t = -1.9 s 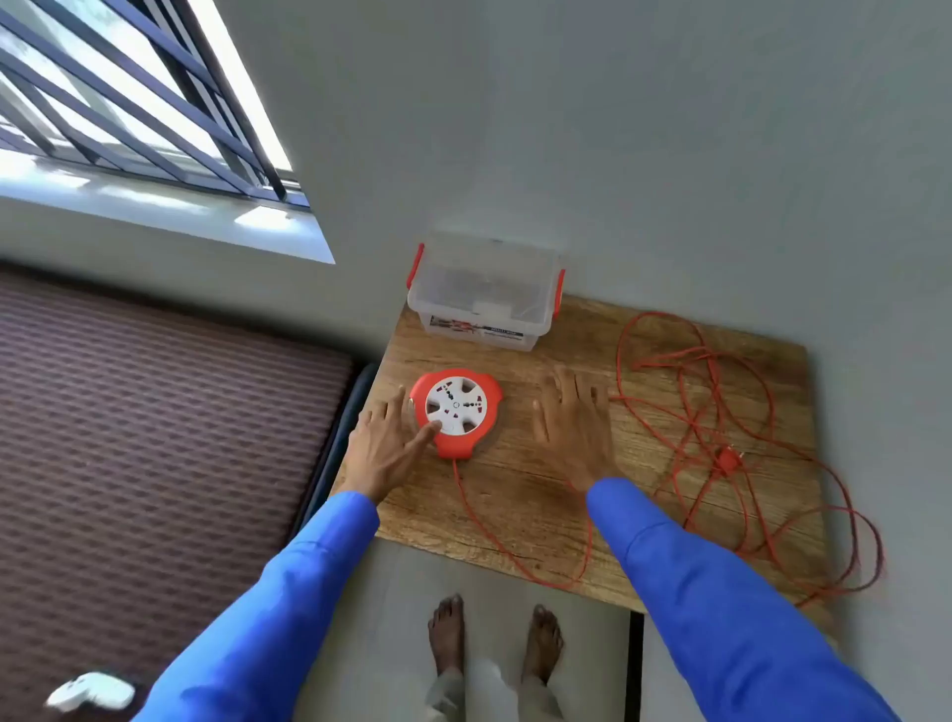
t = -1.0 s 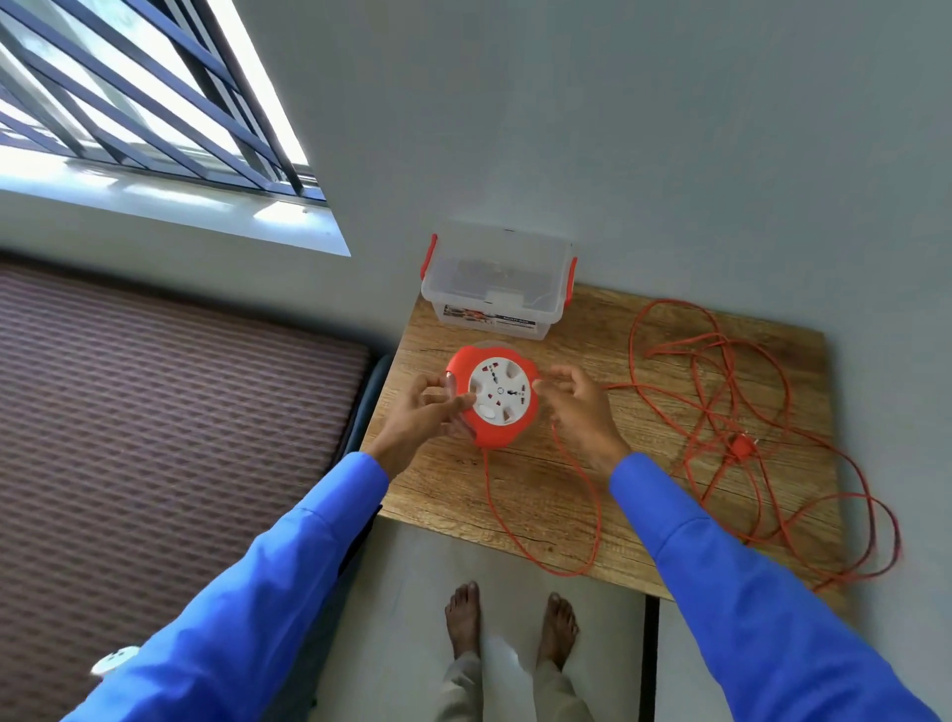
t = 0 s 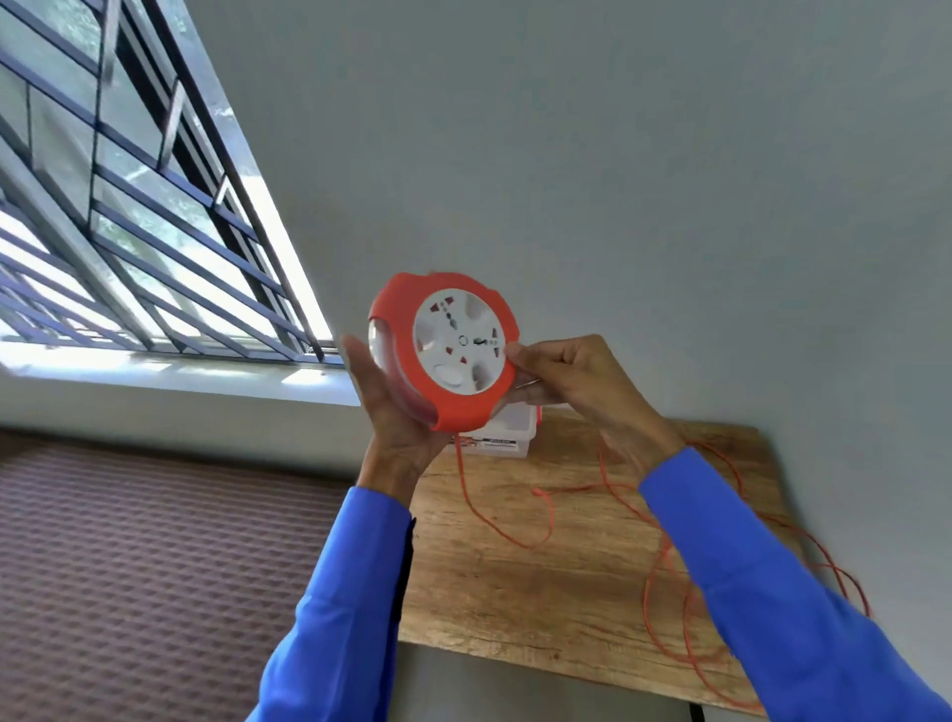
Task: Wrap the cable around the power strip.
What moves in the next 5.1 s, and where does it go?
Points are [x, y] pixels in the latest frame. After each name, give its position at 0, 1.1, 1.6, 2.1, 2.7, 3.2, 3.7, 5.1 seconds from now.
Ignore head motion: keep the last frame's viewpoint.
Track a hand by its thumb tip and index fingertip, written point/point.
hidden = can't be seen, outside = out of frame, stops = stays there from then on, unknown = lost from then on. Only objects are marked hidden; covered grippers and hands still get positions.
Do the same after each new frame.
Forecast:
orange and white extension cord reel: [446, 348] [447, 341] [448, 356] [439, 381] [465, 385] [459, 374] [466, 387] [478, 397]
left hand: [380, 327]/[462, 302] [415, 309]/[474, 282] [462, 343]/[475, 321] [405, 349]/[462, 334] [427, 348]/[498, 337] [447, 342]/[491, 324] [426, 350]/[488, 346] [443, 357]/[506, 358]
right hand: [509, 346]/[501, 369] [447, 353]/[449, 293] [453, 312]/[463, 348] [502, 374]/[477, 355] [495, 396]/[450, 377] [479, 337]/[489, 370] [521, 410]/[475, 408] [524, 430]/[485, 419]

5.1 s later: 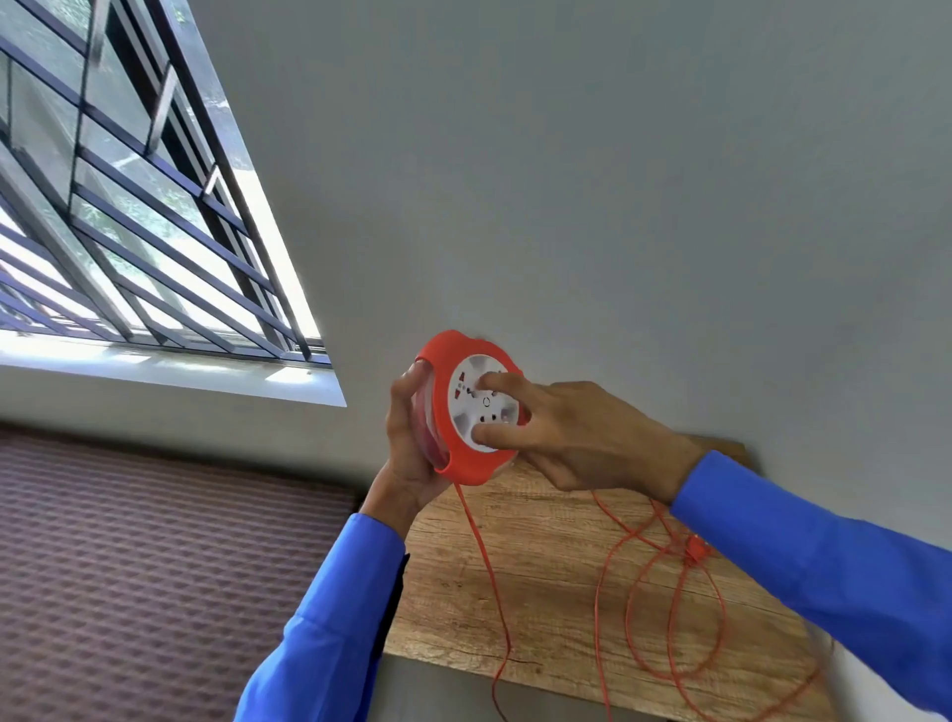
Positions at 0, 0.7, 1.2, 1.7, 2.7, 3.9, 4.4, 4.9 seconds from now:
orange and white extension cord reel: [470, 405] [480, 411] [487, 416] [486, 415] [478, 425] [486, 424] [487, 429] [493, 431]
left hand: [436, 362]/[500, 365] [458, 368]/[510, 368] [472, 380]/[521, 381] [451, 367]/[508, 376] [459, 385]/[515, 401] [459, 386]/[505, 388] [456, 391]/[513, 390] [459, 388]/[514, 393]
right hand: [516, 440]/[476, 428] [479, 418]/[486, 372] [500, 375]/[519, 430] [549, 414]/[485, 427] [497, 385]/[507, 444] [480, 411]/[497, 403] [508, 400]/[536, 433] [522, 440]/[479, 430]

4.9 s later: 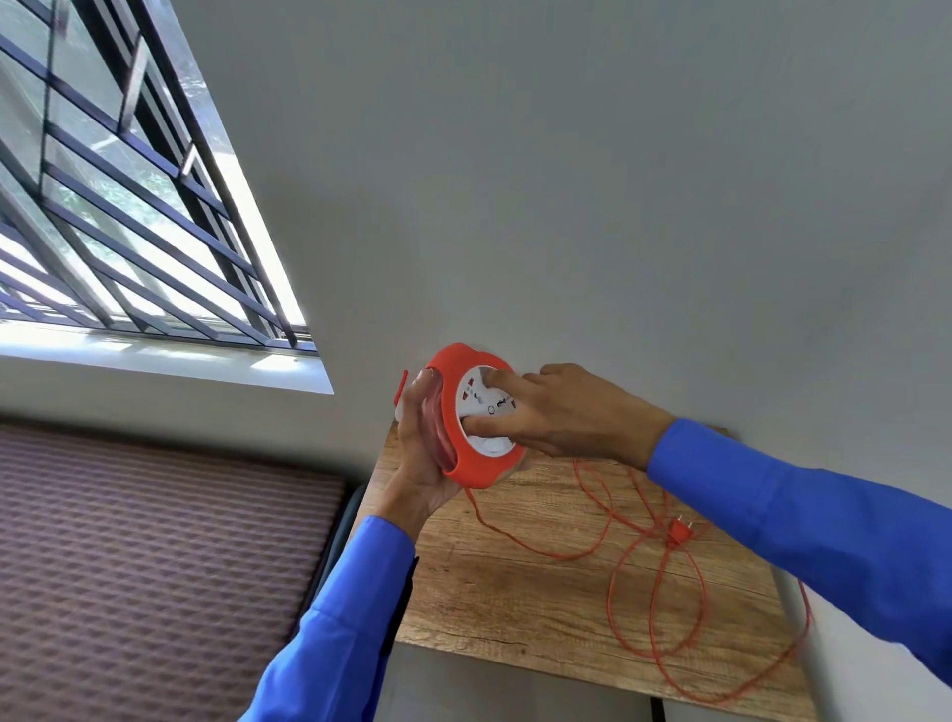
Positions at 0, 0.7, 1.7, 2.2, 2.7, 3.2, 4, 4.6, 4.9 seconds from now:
orange and white extension cord reel: [476, 414] [479, 410] [473, 396] [479, 393] [468, 393] [466, 358] [465, 380] [476, 376] [488, 387]
left hand: [441, 370]/[498, 377] [447, 372]/[500, 369] [444, 359]/[497, 361] [454, 355]/[509, 356] [434, 353]/[490, 352] [438, 319]/[494, 321] [437, 341]/[488, 347] [443, 336]/[503, 345] [459, 346]/[515, 353]
right hand: [505, 423]/[462, 413] [491, 361]/[529, 416] [493, 411]/[464, 372] [500, 350]/[513, 414] [496, 407]/[473, 374] [471, 374]/[466, 319] [491, 396]/[480, 372] [496, 392]/[477, 348] [499, 365]/[506, 363]

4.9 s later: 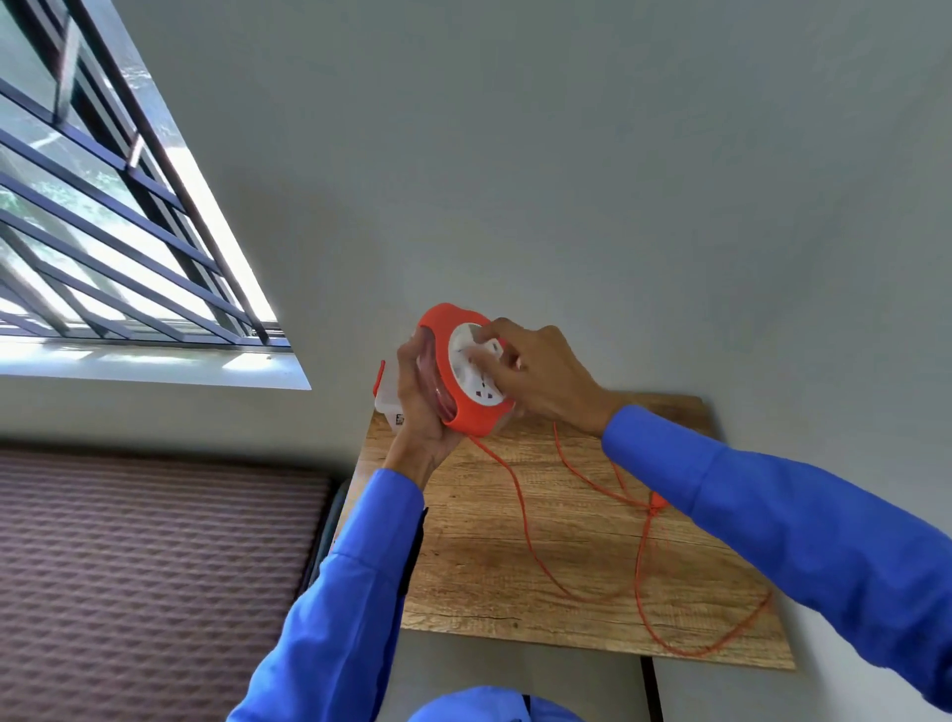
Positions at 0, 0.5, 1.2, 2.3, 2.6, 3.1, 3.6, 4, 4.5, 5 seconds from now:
orange and white extension cord reel: [464, 368] [464, 367] [458, 375] [455, 356] [441, 364] [454, 378] [457, 372] [448, 354] [447, 366] [467, 377]
left hand: [432, 328]/[489, 332] [426, 330]/[479, 330] [422, 339]/[472, 340] [441, 319]/[491, 328] [410, 328]/[459, 330] [421, 336]/[481, 346] [428, 329]/[487, 344] [427, 317]/[478, 321] [418, 323]/[477, 335] [441, 329]/[499, 350]
right hand: [473, 344]/[481, 343] [459, 366]/[465, 335] [477, 334]/[501, 370] [459, 311]/[484, 359] [464, 343]/[478, 353] [482, 386]/[450, 373] [466, 393]/[449, 342] [455, 308]/[495, 364] [473, 374]/[454, 352] [475, 400]/[455, 353]

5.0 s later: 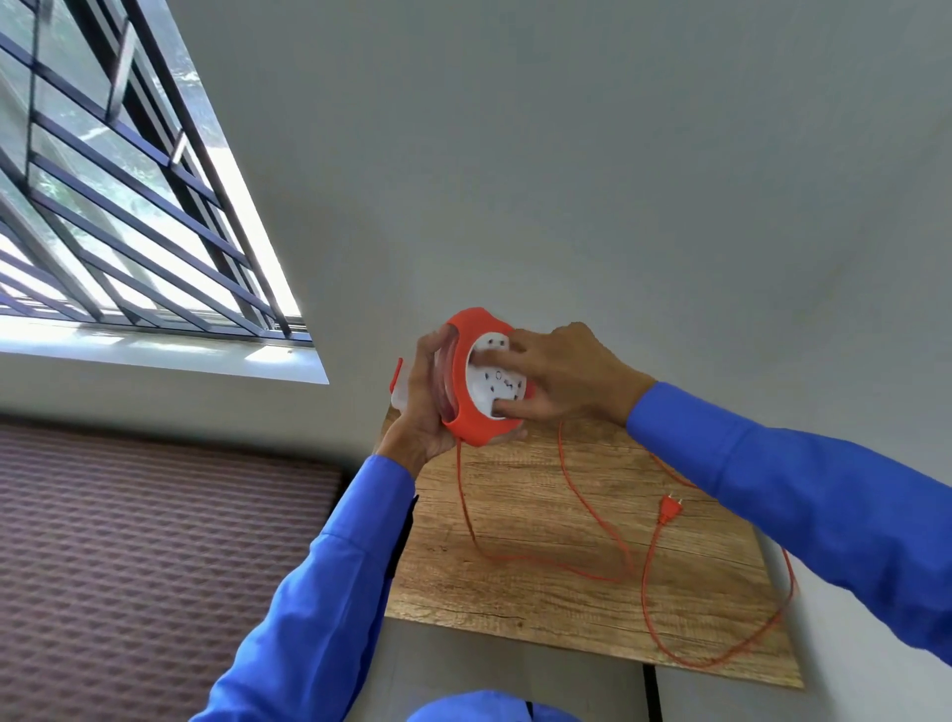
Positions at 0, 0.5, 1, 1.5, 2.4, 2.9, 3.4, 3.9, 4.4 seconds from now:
orange and white extension cord reel: [485, 375] [478, 369] [480, 375] [480, 384] [475, 357] [467, 367] [474, 379] [477, 374] [481, 368]
left hand: [462, 327]/[517, 351] [442, 331]/[498, 337] [451, 332]/[499, 345] [453, 339]/[510, 363] [464, 319]/[506, 331] [436, 327]/[492, 342] [451, 330]/[512, 358] [453, 324]/[510, 350] [481, 334]/[513, 347]
right hand: [492, 397]/[475, 351] [473, 325]/[519, 376] [489, 344]/[486, 333] [524, 402]/[482, 402] [495, 323]/[506, 372] [495, 391]/[466, 351] [532, 379]/[486, 401] [505, 374]/[463, 372] [491, 330]/[498, 375]

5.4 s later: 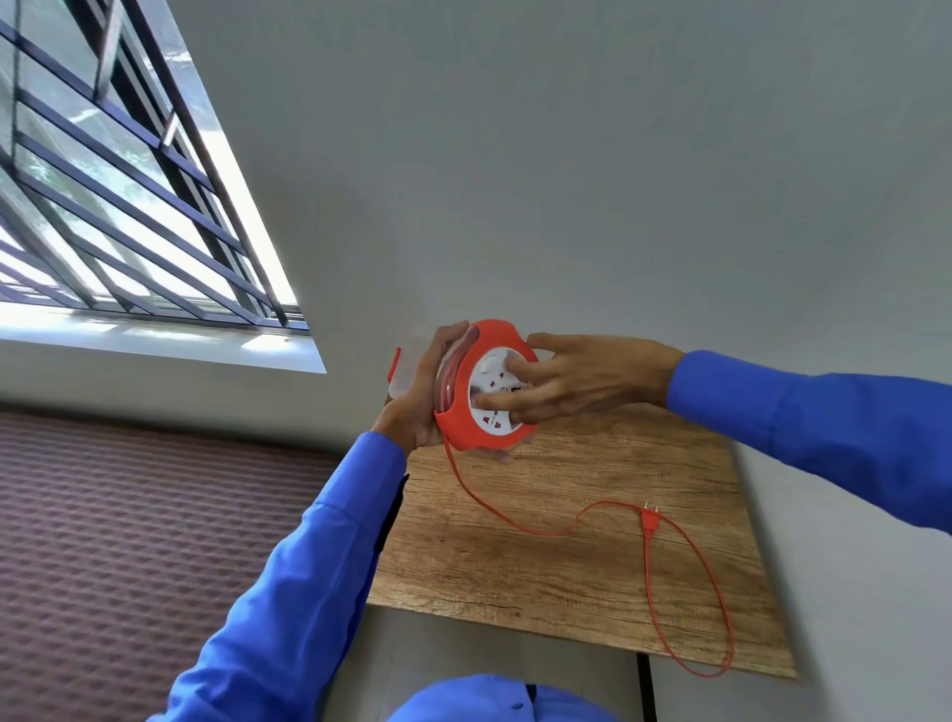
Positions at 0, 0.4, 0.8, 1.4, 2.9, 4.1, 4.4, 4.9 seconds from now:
orange and white extension cord reel: [486, 384] [488, 383] [483, 375] [487, 361] [494, 402] [491, 376] [490, 370] [493, 381]
left hand: [476, 330]/[520, 371] [482, 325]/[526, 371] [463, 318]/[515, 355] [459, 316]/[516, 339] [486, 343]/[525, 389] [469, 330]/[518, 354] [463, 326]/[519, 346] [482, 326]/[533, 369]
right hand: [552, 367]/[508, 395] [540, 364]/[494, 400] [501, 397]/[473, 368] [483, 325]/[528, 375] [574, 367]/[523, 405] [512, 342]/[537, 361] [521, 347]/[529, 345] [548, 392]/[509, 405]

